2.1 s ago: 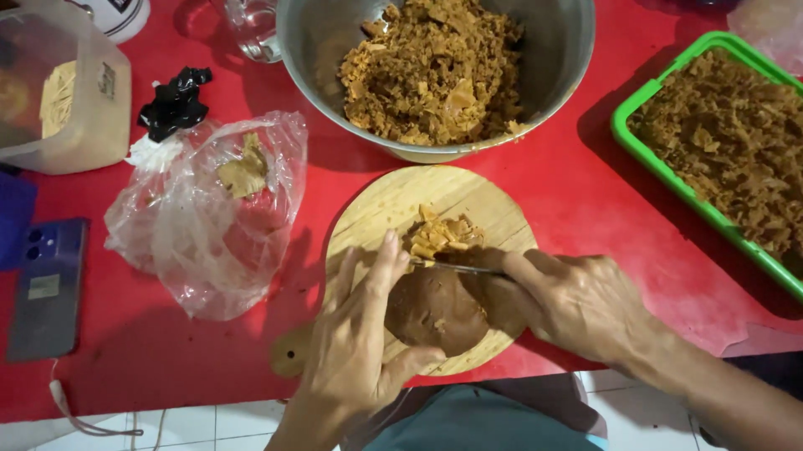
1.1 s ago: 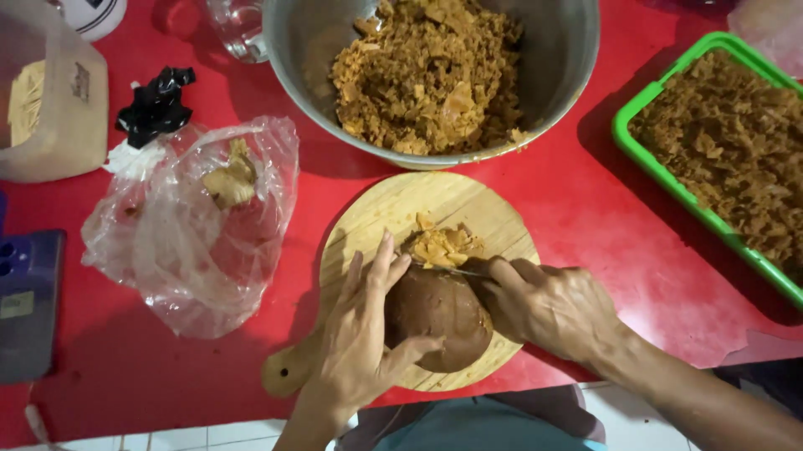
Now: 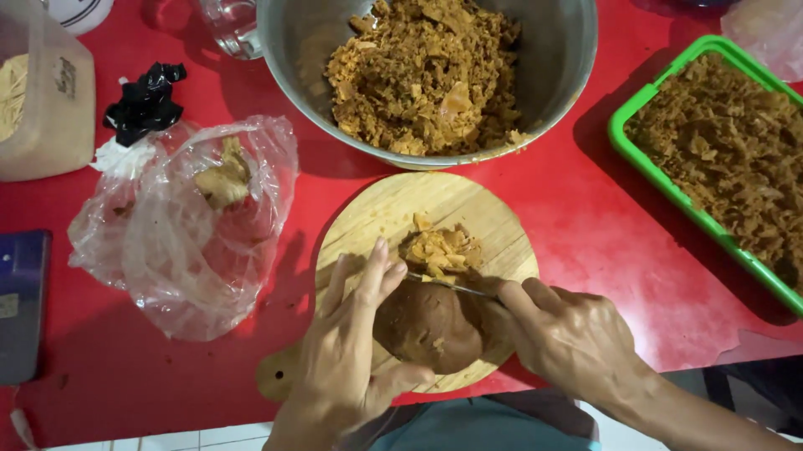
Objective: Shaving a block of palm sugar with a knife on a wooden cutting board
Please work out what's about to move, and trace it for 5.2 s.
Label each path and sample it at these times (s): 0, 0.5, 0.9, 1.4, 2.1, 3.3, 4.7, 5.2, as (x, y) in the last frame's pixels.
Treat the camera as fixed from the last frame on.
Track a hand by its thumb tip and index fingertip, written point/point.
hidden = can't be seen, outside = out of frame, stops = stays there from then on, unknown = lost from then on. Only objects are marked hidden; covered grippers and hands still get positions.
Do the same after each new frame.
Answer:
small knife with a dark handle: (464, 289) (464, 280) (469, 286) (457, 285) (461, 278) (467, 293) (449, 272) (456, 287)
left hand: (431, 374)/(376, 247) (427, 342)/(388, 235) (428, 399)/(378, 268) (426, 387)/(362, 271) (411, 389)/(360, 261) (429, 408)/(369, 277) (412, 333)/(363, 242) (422, 356)/(370, 247)
right hand: (494, 310)/(503, 292) (486, 300)/(495, 282) (503, 302)/(488, 269) (490, 299)/(492, 279) (490, 293)/(466, 266) (502, 306)/(493, 273) (478, 281)/(489, 275) (493, 302)/(493, 282)

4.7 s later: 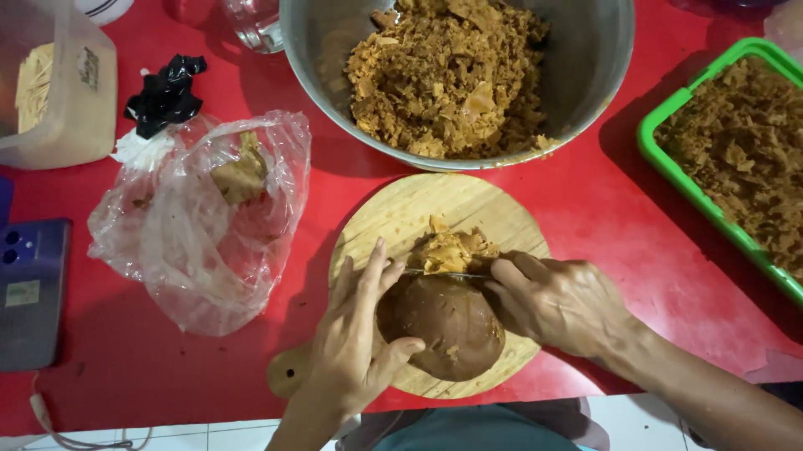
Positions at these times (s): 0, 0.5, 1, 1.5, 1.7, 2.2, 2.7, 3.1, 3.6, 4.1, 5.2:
small knife with a dark handle: (464, 276) (471, 291) (485, 299) (483, 289) (479, 294) (477, 294) (461, 286) (460, 277) (471, 299) (466, 284) (479, 289)
left hand: (425, 338)/(378, 243) (435, 362)/(386, 249) (445, 391)/(407, 259) (435, 370)/(403, 236) (436, 367)/(397, 242) (423, 407)/(373, 261) (409, 367)/(356, 257) (412, 345)/(361, 242) (427, 407)/(369, 274) (425, 369)/(362, 254) (441, 356)/(397, 247)
right hand: (494, 286)/(505, 280) (508, 308)/(510, 288) (526, 320)/(506, 288) (518, 309)/(501, 277) (514, 315)/(503, 285) (521, 314)/(514, 282) (500, 297)/(508, 289) (490, 289)/(502, 275) (514, 318)/(498, 276) (496, 297)/(514, 291) (511, 306)/(513, 286)

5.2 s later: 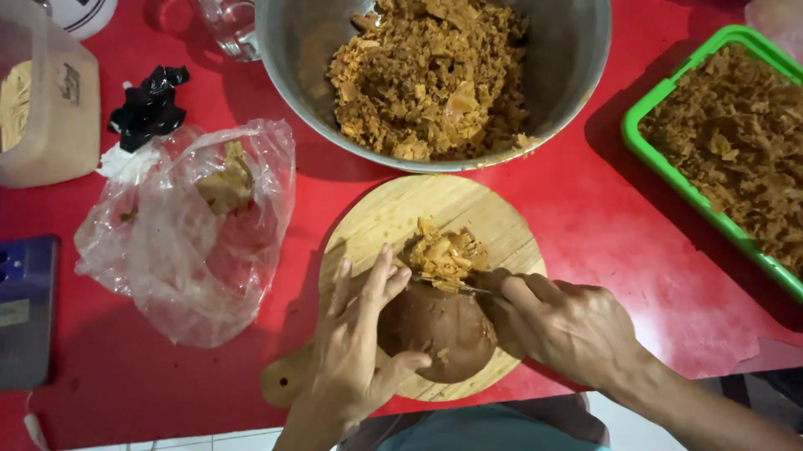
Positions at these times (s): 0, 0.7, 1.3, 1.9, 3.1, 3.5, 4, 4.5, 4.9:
small knife with a dark handle: (469, 288) (469, 287) (463, 293) (462, 284) (453, 277) (475, 302) (466, 284) (466, 293) (467, 284)
left hand: (428, 358)/(383, 251) (410, 341)/(374, 236) (405, 371)/(361, 255) (385, 385)/(351, 259) (394, 350)/(344, 251) (413, 419)/(373, 279) (412, 346)/(372, 243) (405, 350)/(363, 242) (416, 356)/(377, 245)
right hand: (501, 304)/(503, 284) (505, 303)/(513, 297) (499, 312)/(487, 279) (495, 303)/(482, 269) (482, 287)/(491, 277) (524, 324)/(518, 301) (500, 301)/(493, 272) (511, 303)/(515, 301) (499, 305)/(489, 274)

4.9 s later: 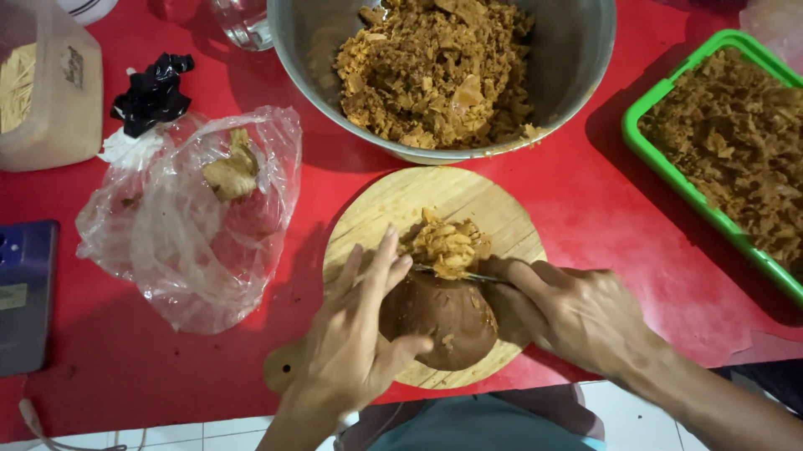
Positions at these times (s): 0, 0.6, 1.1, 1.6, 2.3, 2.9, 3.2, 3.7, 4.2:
small knife with a dark handle: (472, 276) (463, 274) (471, 295) (461, 273) (463, 280) (478, 296) (472, 275) (473, 290) (470, 293)
left hand: (427, 338)/(388, 232) (424, 322)/(373, 231) (423, 409)/(372, 282) (422, 361)/(370, 253) (435, 363)/(369, 260) (455, 396)/(388, 268) (440, 337)/(391, 233) (424, 359)/(381, 243) (423, 396)/(369, 262)
right hand: (504, 295)/(493, 266) (490, 283)/(505, 280) (512, 308)/(518, 291) (490, 291)/(484, 267) (491, 290)/(490, 273) (526, 309)/(506, 287) (496, 294)/(498, 271) (518, 302)/(516, 291) (525, 307)/(528, 300)

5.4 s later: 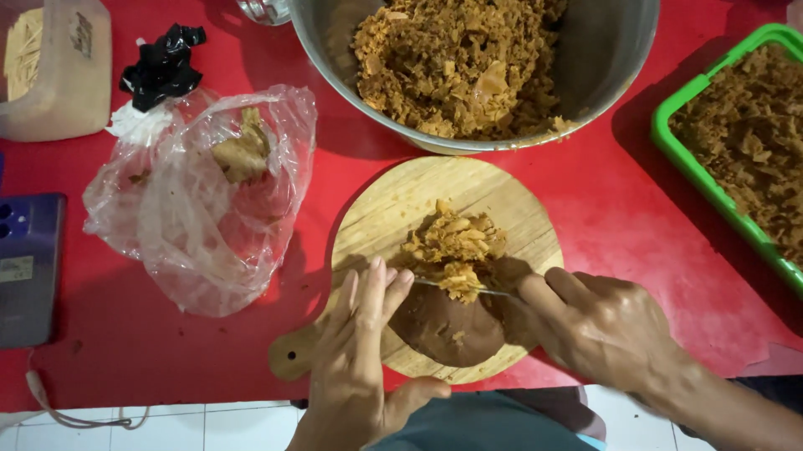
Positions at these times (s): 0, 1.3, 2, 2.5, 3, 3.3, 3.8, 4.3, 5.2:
small knife with a dark handle: (479, 291) (465, 264) (475, 267) (474, 280) (474, 271) (486, 287) (479, 270) (483, 275) (488, 291)
left hand: (453, 393)/(376, 270) (440, 341)/(377, 239) (436, 335)/(392, 230) (440, 360)/(381, 247) (432, 341)/(387, 241) (442, 406)/(395, 264) (444, 328)/(405, 227) (444, 323)/(407, 224) (439, 360)/(399, 232)
right hand: (519, 309)/(536, 297) (496, 274)/(506, 266) (506, 280)/(519, 275) (504, 301)/(504, 272) (506, 285)/(521, 279) (563, 307)/(556, 307) (532, 292)/(520, 272) (518, 304)/(521, 277) (572, 312)/(561, 317)

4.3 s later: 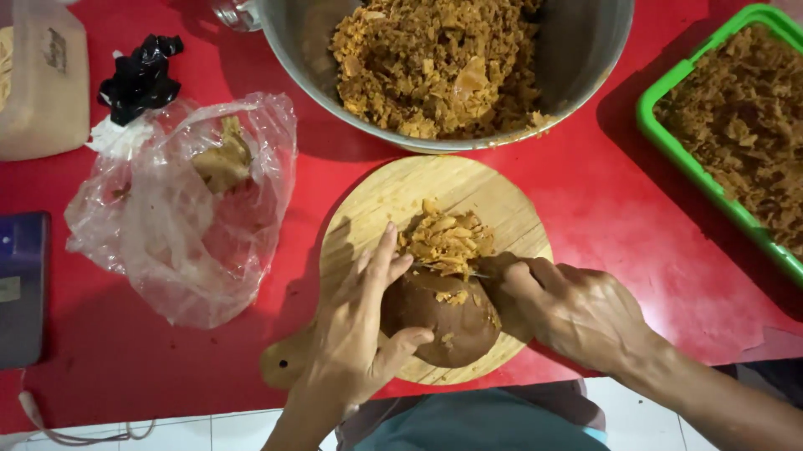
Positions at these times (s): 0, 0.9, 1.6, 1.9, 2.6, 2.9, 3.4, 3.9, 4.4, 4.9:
small knife with a dark handle: (472, 273) (477, 289) (472, 271) (474, 293) (468, 267) (473, 288) (467, 268) (466, 283) (462, 273) (455, 267)
left hand: (429, 327)/(388, 227) (419, 368)/(378, 237) (430, 319)/(395, 218) (440, 370)/(381, 245) (425, 314)/(387, 220) (426, 383)/(376, 252) (430, 323)/(385, 223) (421, 360)/(367, 244) (429, 341)/(365, 240) (391, 345)/(344, 278)
right hand: (508, 301)/(510, 273) (562, 307)/(551, 313) (504, 290)/(513, 275) (555, 304)/(526, 291) (498, 287)/(496, 261) (512, 312)/(500, 265) (499, 288)/(508, 263) (520, 285)/(517, 285) (499, 281)/(507, 271) (504, 283)/(507, 278)

